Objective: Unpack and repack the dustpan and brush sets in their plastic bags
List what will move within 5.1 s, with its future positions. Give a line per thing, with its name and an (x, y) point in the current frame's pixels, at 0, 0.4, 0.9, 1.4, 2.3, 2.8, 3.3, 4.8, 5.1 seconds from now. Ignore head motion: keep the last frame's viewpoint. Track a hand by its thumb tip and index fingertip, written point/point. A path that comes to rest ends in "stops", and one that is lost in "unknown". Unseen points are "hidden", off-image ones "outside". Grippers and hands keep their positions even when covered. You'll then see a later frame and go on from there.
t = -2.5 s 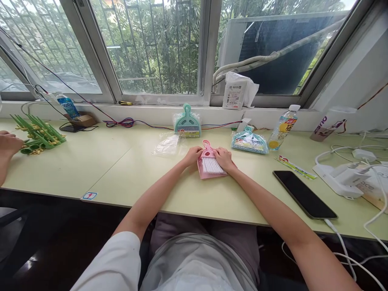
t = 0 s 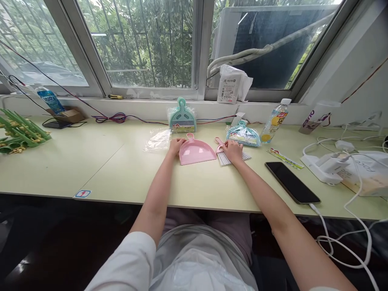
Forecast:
pink dustpan: (196, 151) (197, 151) (197, 151) (197, 151) (216, 157) (214, 157) (213, 154) (212, 153) (217, 144)
pink brush with white bristles: (227, 154) (226, 153) (225, 153) (226, 151) (215, 157) (213, 157) (212, 155) (211, 153) (214, 145)
left hand: (184, 139)/(187, 142) (183, 138)/(186, 141) (185, 140)/(186, 139) (188, 140)/(184, 144) (198, 146)/(203, 143) (197, 147)/(199, 147) (197, 146)/(198, 147) (197, 145)/(200, 142) (209, 142)/(211, 139)
right hand: (224, 144)/(224, 145) (226, 142)/(224, 144) (219, 147)/(224, 147) (223, 144)/(226, 143) (209, 148)/(212, 149) (205, 150)/(208, 151) (205, 147)/(206, 149) (206, 148)/(207, 148) (215, 137)/(216, 137)

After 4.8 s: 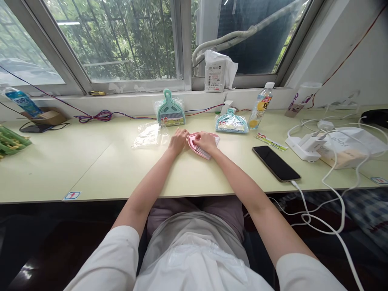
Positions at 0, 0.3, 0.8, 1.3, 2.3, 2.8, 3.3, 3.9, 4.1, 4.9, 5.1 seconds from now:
pink dustpan: (201, 144) (206, 135) (189, 131) (187, 132) (186, 129) (191, 126) (189, 126) (193, 130) (194, 130) (188, 136) (190, 135)
pink brush with white bristles: (201, 145) (203, 136) (188, 132) (187, 133) (186, 130) (189, 126) (187, 126) (191, 129) (192, 130) (187, 135) (189, 134)
yellow-green paper label strip: (271, 142) (271, 142) (271, 142) (267, 141) (236, 117) (195, 129) (191, 132) (194, 135) stops
clear plastic bag: (150, 137) (150, 137) (150, 137) (150, 137) (150, 137) (150, 137) (150, 137) (150, 137) (150, 137) (157, 130) (161, 127)
left hand: (186, 137)/(189, 135) (196, 134)/(199, 131) (183, 130)/(183, 130) (179, 128)/(179, 130) (179, 128)/(177, 128) (187, 130)/(184, 128) (185, 134)/(181, 128) (185, 131)/(183, 129) (168, 130)/(164, 124) (163, 132)/(167, 124) (166, 133)/(172, 125)
right hand: (195, 139)/(196, 140) (202, 128)/(204, 128) (244, 131)/(253, 126) (244, 136)/(249, 135) (236, 117)/(233, 117) (190, 139)/(188, 139) (191, 135)/(191, 132) (199, 134)/(202, 132) stops

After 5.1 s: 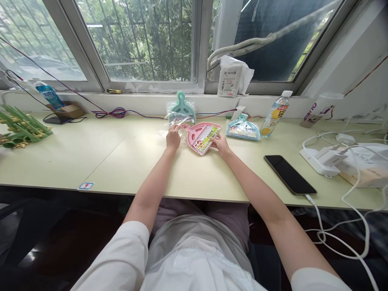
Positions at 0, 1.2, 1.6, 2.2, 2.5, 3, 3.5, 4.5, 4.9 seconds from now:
pink dustpan: (201, 137) (206, 135) (203, 137) (206, 126) (205, 126) (208, 123) (212, 119) (208, 124) (209, 123)
pink brush with white bristles: (199, 136) (205, 134) (202, 135) (205, 126) (204, 124) (207, 122) (210, 118) (207, 123) (208, 123)
yellow-green paper label strip: (208, 140) (212, 138) (209, 140) (212, 133) (210, 132) (214, 130) (217, 128) stops
clear plastic bag: (173, 127) (174, 130) (189, 132) (195, 117) (200, 117) (203, 119) (208, 117) stops
left hand: (177, 133)/(184, 126) (177, 136)/(184, 132) (196, 134)/(199, 132) (185, 121)/(186, 120) (197, 129)/(200, 128) (205, 133)/(204, 127) unknown
right hand: (210, 138)/(211, 135) (214, 136)/(215, 133) (209, 137)/(210, 135) (213, 130)/(215, 130) (212, 130)/(214, 129) (215, 129)/(217, 127) (218, 128)/(220, 125) (215, 130)/(218, 129) (216, 131)/(218, 128)

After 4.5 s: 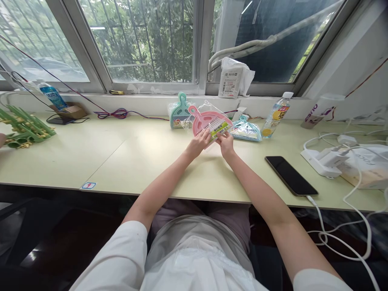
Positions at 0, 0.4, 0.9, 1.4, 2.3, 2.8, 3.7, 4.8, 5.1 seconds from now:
pink dustpan: (210, 124) (211, 124) (209, 126) (198, 132) (198, 133) (200, 130) (212, 123) (212, 123) (208, 126)
pink brush with white bristles: (209, 124) (209, 124) (208, 125) (196, 129) (196, 130) (199, 130) (210, 123) (211, 122) (207, 125)
yellow-green paper label strip: (218, 130) (219, 129) (219, 130) (211, 130) (208, 132) (211, 131) (216, 131) (217, 131) (213, 132)
clear plastic bag: (208, 120) (209, 120) (207, 123) (196, 129) (196, 131) (199, 129) (212, 123) (212, 123) (208, 127)
left hand: (204, 140)/(212, 135) (207, 141)/(214, 136) (209, 142)/(214, 136) (208, 138)/(210, 127) (205, 137)/(209, 124) (207, 141)/(217, 129) (204, 130)/(206, 131) (209, 136)/(209, 134) (203, 135)/(205, 132)
right hand: (216, 131)/(219, 130) (217, 132)/(219, 129) (215, 132)/(218, 131) (206, 135)/(209, 132) (205, 137)/(207, 133) (208, 134)/(210, 131) (218, 131)/(220, 128) (220, 131)/(221, 128) (222, 129)/(220, 130)

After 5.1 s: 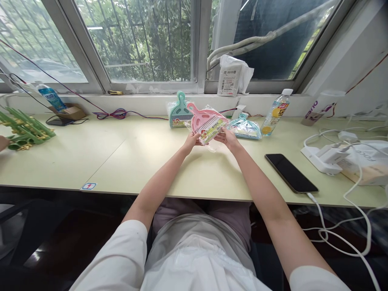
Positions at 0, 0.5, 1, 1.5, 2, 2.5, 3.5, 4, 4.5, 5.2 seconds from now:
pink dustpan: (207, 124) (200, 129) (204, 130) (206, 131) (209, 129) (208, 130) (245, 125) (239, 126) (242, 126) (243, 125)
pink brush with white bristles: (206, 124) (199, 128) (203, 129) (206, 130) (209, 129) (208, 130) (245, 124) (239, 125) (242, 125) (243, 123)
yellow-green paper label strip: (212, 131) (203, 134) (207, 136) (208, 139) (210, 138) (208, 140) (244, 132) (237, 132) (240, 134) (241, 131)
clear plastic bag: (207, 125) (201, 130) (204, 131) (206, 132) (209, 131) (208, 132) (245, 126) (239, 127) (242, 127) (243, 125)
left hand: (203, 134)/(204, 131) (191, 134)/(194, 131) (198, 137)/(203, 137) (199, 138)/(203, 139) (202, 140)/(201, 135) (199, 142)/(198, 135) (199, 142)/(202, 139) stops
right hand: (221, 127)/(219, 129) (218, 134)/(220, 127) (219, 131)/(220, 131) (220, 134)/(223, 127) (219, 135)/(224, 129) (217, 140)/(217, 133) (256, 128)/(258, 127) (250, 129)/(247, 124) (238, 138)/(233, 131) (237, 135)/(233, 126)

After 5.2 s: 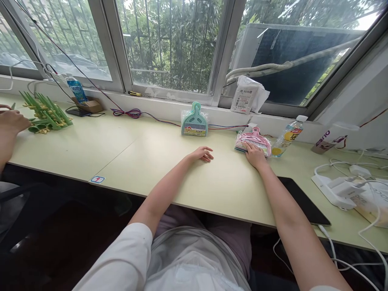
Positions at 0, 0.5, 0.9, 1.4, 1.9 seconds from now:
bagged teal dustpan and brush set: (195, 122) (195, 122) (195, 122) (205, 131) (216, 142)
left hand: (210, 154)/(213, 152) (187, 141)/(189, 138) (185, 134)/(180, 129) (195, 135)/(190, 132) (203, 139)/(202, 138)
right hand: (247, 152)/(244, 142) (205, 158)/(204, 146) (205, 157)/(201, 154) (205, 157)/(202, 154) (215, 154)/(213, 144)

